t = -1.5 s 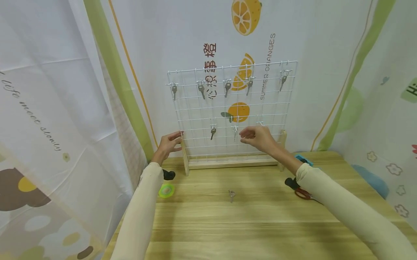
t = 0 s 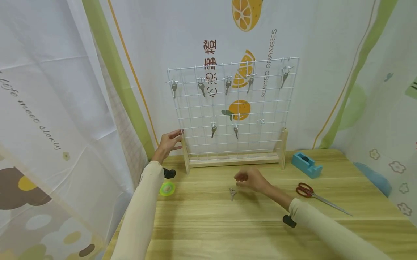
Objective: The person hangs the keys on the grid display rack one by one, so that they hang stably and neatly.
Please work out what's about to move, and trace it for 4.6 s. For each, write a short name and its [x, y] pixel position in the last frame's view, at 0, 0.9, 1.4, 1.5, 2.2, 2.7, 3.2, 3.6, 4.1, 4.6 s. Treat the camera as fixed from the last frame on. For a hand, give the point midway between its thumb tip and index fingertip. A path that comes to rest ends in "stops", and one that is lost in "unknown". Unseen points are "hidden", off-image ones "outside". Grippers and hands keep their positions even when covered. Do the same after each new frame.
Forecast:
small silver key on a ring: [233, 194] [232, 194] [235, 188] [236, 186] [254, 168] [262, 148] [265, 132] [264, 130] [262, 128] [261, 128]
right hand: [236, 183] [232, 190] [236, 183] [238, 181] [255, 163] [265, 142] [268, 125] [267, 123] [264, 121] [263, 122]

